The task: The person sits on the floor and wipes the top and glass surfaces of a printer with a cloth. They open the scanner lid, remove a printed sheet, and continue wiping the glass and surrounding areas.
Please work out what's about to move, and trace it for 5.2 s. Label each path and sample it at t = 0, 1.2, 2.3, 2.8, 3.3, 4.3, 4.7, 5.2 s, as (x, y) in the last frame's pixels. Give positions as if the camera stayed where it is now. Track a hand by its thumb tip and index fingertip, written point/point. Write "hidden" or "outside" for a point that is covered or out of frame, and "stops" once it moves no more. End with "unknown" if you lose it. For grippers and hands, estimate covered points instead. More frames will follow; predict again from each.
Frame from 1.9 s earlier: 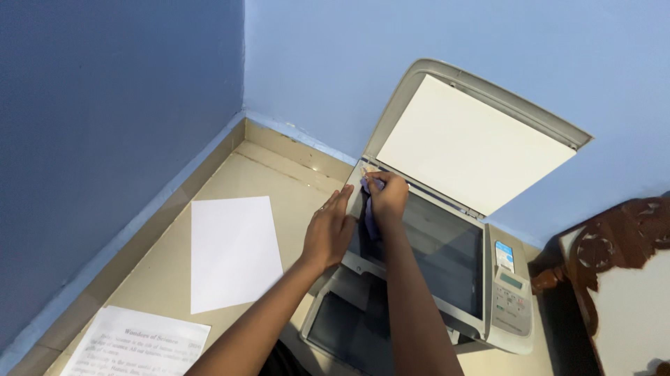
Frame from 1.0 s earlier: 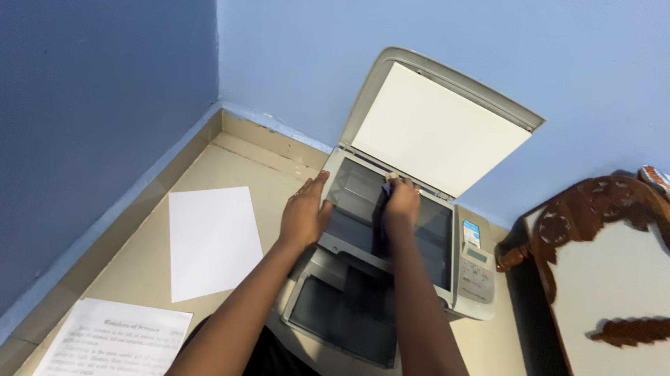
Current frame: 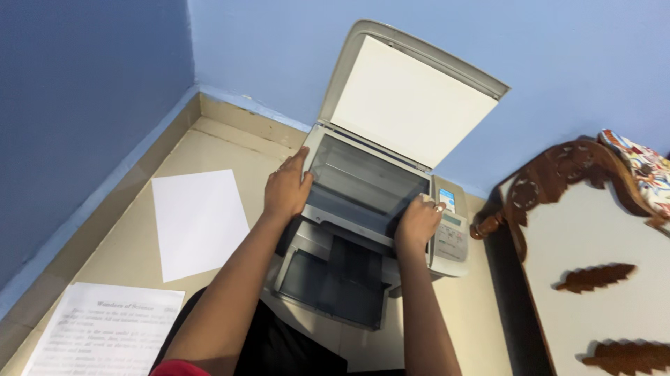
purple and beige cloth: (411, 210) (364, 229) (318, 192) (334, 162) (330, 187) (353, 174) (359, 167) (349, 210)
left hand: (309, 174)/(303, 147) (305, 170)/(305, 148) (305, 176)/(308, 154) (308, 173)/(311, 151) (312, 179)/(310, 180) (309, 175)/(313, 152) stops
right hand: (420, 206)/(422, 200) (375, 232)/(370, 218) (319, 179)/(317, 172) (334, 144)/(332, 136) (336, 175)/(332, 169) (356, 165)/(349, 155) (363, 159)/(357, 151) (357, 206)/(349, 196)

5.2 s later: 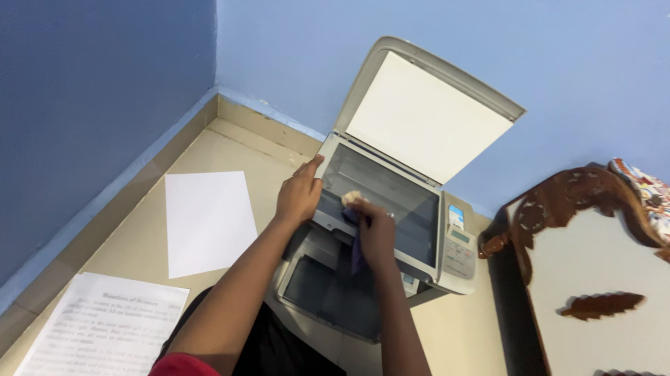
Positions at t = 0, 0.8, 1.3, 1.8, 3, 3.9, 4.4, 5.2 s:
purple and beige cloth: (354, 217) (375, 203) (388, 183) (378, 213) (402, 200) (400, 249) (411, 236) (414, 207)
right hand: (362, 214)/(354, 204) (381, 196)/(372, 187) (392, 177)/(386, 168) (386, 209)/(378, 199) (407, 193)/(402, 183) (408, 246)/(401, 235) (423, 236)/(412, 223) (425, 207)/(420, 195)

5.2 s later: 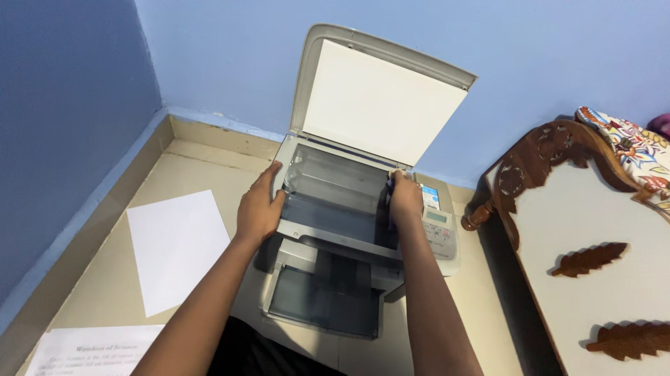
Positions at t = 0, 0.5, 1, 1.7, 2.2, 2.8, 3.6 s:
purple and beige cloth: (390, 190) (393, 227) (389, 247) (285, 219) (342, 237) (392, 226) (390, 185)
left hand: (282, 191)/(276, 162) (281, 190)/(276, 160) (282, 189)/(276, 160) (272, 180)/(276, 158) (271, 185)/(275, 160) stops
right hand: (401, 188)/(394, 176) (404, 232)/(394, 215) (400, 251)/(393, 233) (294, 226)/(279, 209) (355, 242)/(344, 225) (401, 230)/(395, 217) (394, 194)/(398, 175)

